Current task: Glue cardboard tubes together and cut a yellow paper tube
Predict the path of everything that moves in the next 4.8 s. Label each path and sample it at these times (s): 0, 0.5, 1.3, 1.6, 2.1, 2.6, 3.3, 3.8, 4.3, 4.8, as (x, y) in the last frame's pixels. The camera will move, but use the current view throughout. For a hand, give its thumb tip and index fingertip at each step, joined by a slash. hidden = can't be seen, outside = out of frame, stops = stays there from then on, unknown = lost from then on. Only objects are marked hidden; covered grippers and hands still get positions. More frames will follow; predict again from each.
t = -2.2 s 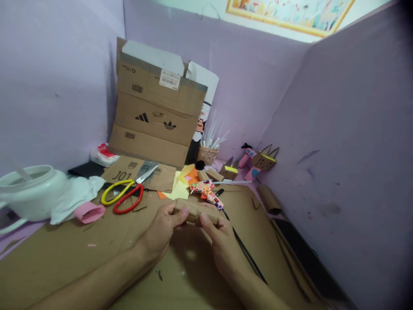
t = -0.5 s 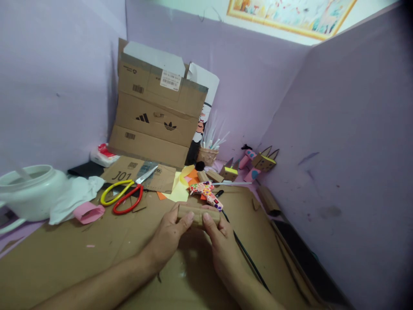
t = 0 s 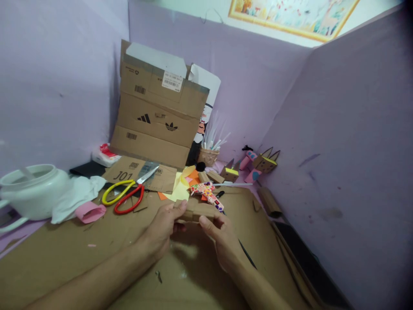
brown cardboard tube: (196, 214) (196, 211) (198, 209) (208, 201) (199, 208) (196, 211) (195, 214) (194, 209) (201, 213) (202, 212)
left hand: (193, 200)/(194, 207) (195, 209)/(193, 210) (193, 206)/(192, 211) (173, 192)/(167, 199) (191, 215)/(190, 205) unknown
right hand: (200, 215)/(195, 208) (204, 209)/(198, 208) (205, 208)/(200, 208) (217, 200)/(214, 201) (213, 199)/(206, 205) (200, 213)/(200, 220) (199, 213)/(195, 218) (199, 213)/(195, 213) (199, 220)/(201, 202) (210, 203)/(200, 203)

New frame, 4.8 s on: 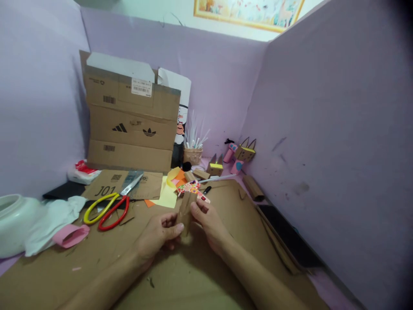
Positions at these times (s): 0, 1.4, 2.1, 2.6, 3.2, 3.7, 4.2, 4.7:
brown cardboard tube: (185, 213) (182, 212) (181, 225) (180, 224) (177, 218) (180, 213) (183, 208) (180, 217)
left hand: (189, 225)/(188, 222) (182, 220)/(178, 213) (182, 222)/(184, 222) (182, 220)/(184, 223) (172, 208)/(179, 219) (175, 214)/(174, 208) (176, 212)/(169, 210) (180, 215)/(177, 221)
right hand: (190, 203)/(183, 205) (190, 205)/(190, 206) (184, 216)/(189, 224) (184, 215)/(189, 224) (192, 203)/(186, 215) (192, 200)/(189, 212) (197, 197)/(191, 206) (183, 214)/(180, 215)

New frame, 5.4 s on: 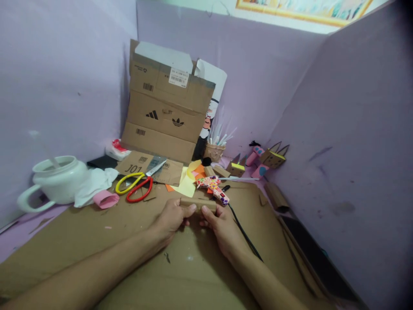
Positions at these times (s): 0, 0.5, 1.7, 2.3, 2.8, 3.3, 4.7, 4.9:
brown cardboard tube: (198, 207) (199, 206) (198, 207) (198, 202) (200, 205) (201, 198) (194, 186) (196, 187)
left hand: (200, 207)/(196, 208) (200, 203)/(196, 207) (200, 204)/(195, 209) (198, 193)/(199, 200) (201, 199)/(200, 203) (198, 194)/(201, 198) (193, 194)/(191, 192) (193, 197)/(192, 195)
right hand: (201, 206)/(199, 208) (200, 205)/(200, 207) (199, 205)/(201, 209) (206, 200)/(202, 203) (205, 202)/(201, 202) (211, 197)/(201, 196) (225, 190)/(218, 190) (226, 190)/(217, 190)

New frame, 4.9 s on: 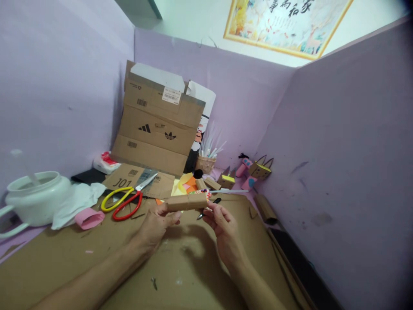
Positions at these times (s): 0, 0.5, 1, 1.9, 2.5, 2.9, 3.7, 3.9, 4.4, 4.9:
brown cardboard tube: (187, 202) (198, 212) (195, 217) (197, 216) (187, 232) (186, 234) (190, 236) (200, 218) (188, 222) (193, 227)
left hand: (183, 213)/(183, 211) (186, 225)/(190, 222) (197, 233)/(200, 216) unknown
right hand: (216, 206)/(208, 205) (202, 216)/(199, 210) (197, 226)/(207, 197) (190, 231)/(192, 211) (181, 251)/(185, 216) (195, 220)/(185, 223) (197, 213)/(194, 227) (200, 210)/(193, 220) (199, 220)/(195, 208) (193, 227)/(191, 220)

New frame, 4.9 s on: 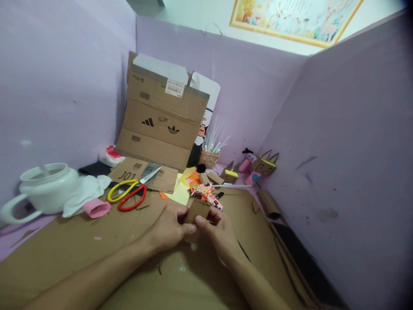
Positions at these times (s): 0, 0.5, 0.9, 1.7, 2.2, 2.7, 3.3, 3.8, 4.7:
brown cardboard tube: (196, 219) (195, 223) (193, 218) (195, 219) (191, 213) (195, 210) (193, 207) (198, 208) (207, 212)
left hand: (196, 229)/(200, 225) (193, 216)/(192, 220) (190, 209)/(184, 216) (193, 217)/(190, 222) (193, 209)/(183, 215) (196, 216)/(192, 218) (196, 213)/(196, 210) (200, 213)/(203, 214) (202, 219)/(199, 222)
right hand: (195, 218)/(194, 212) (195, 218)/(195, 214) (194, 220)/(191, 212) (193, 223)/(192, 217) (196, 215)/(195, 222) (198, 212)/(197, 214) (192, 221)/(196, 220) (204, 209)/(205, 209) (216, 202)/(203, 197)

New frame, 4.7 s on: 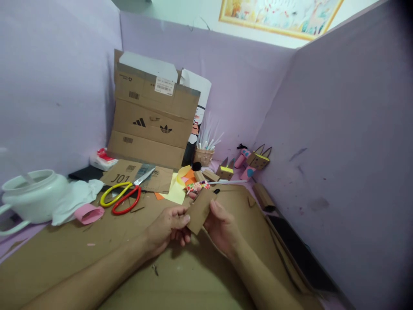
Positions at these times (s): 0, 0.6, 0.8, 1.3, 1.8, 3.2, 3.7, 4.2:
brown cardboard tube: (201, 210) (194, 218) (195, 222) (195, 220) (191, 209) (105, 163) stops
left hand: (197, 218)/(194, 220) (192, 226)/(198, 222) (192, 227)/(200, 225) (197, 233)/(193, 235) (194, 213)/(191, 221) (147, 181)/(136, 201) (128, 181)/(131, 179) (133, 178)/(132, 178)
right hand: (210, 199)/(197, 195) (186, 228)/(190, 211) (187, 228)/(190, 215) (199, 207)/(195, 202) (200, 203)/(187, 203) unknown

